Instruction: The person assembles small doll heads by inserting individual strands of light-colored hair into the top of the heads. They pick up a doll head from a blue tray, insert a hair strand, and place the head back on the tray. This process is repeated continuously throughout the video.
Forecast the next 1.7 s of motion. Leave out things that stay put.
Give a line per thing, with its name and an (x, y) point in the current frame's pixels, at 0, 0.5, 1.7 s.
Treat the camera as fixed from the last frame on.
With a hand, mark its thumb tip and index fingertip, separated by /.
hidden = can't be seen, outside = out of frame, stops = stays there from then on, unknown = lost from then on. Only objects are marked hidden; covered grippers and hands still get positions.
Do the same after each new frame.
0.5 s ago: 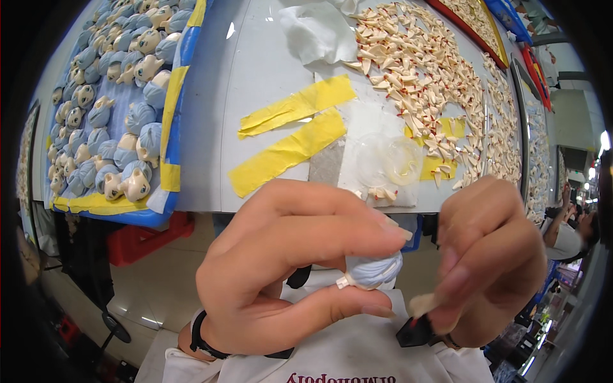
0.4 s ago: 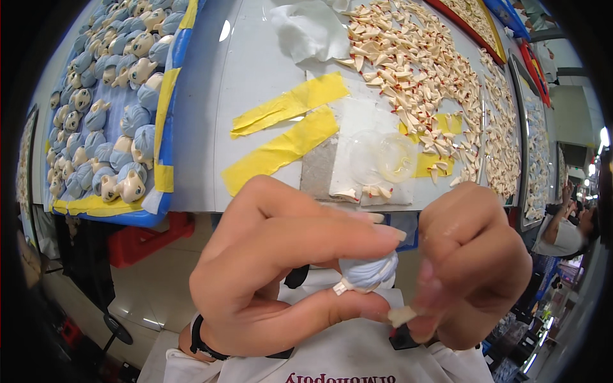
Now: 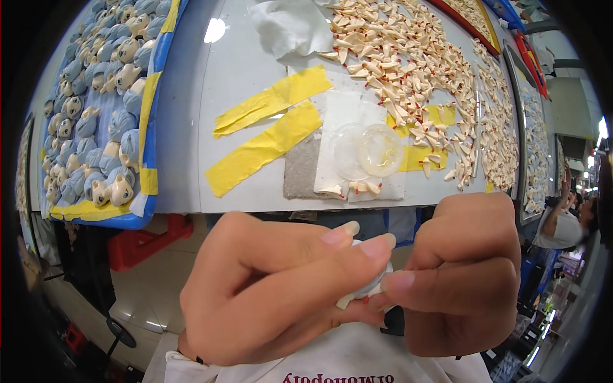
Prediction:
blue-haired doll head: (368, 282) (280, 245) (309, 253)
small cream doll piece with red tip: (374, 292) (290, 269) hidden
left hand: (382, 308)/(360, 252) (324, 293)/(254, 204) (332, 324)/(305, 275)
right hand: (387, 263)/(393, 290) (472, 138)/(477, 124) (411, 162)/(424, 151)

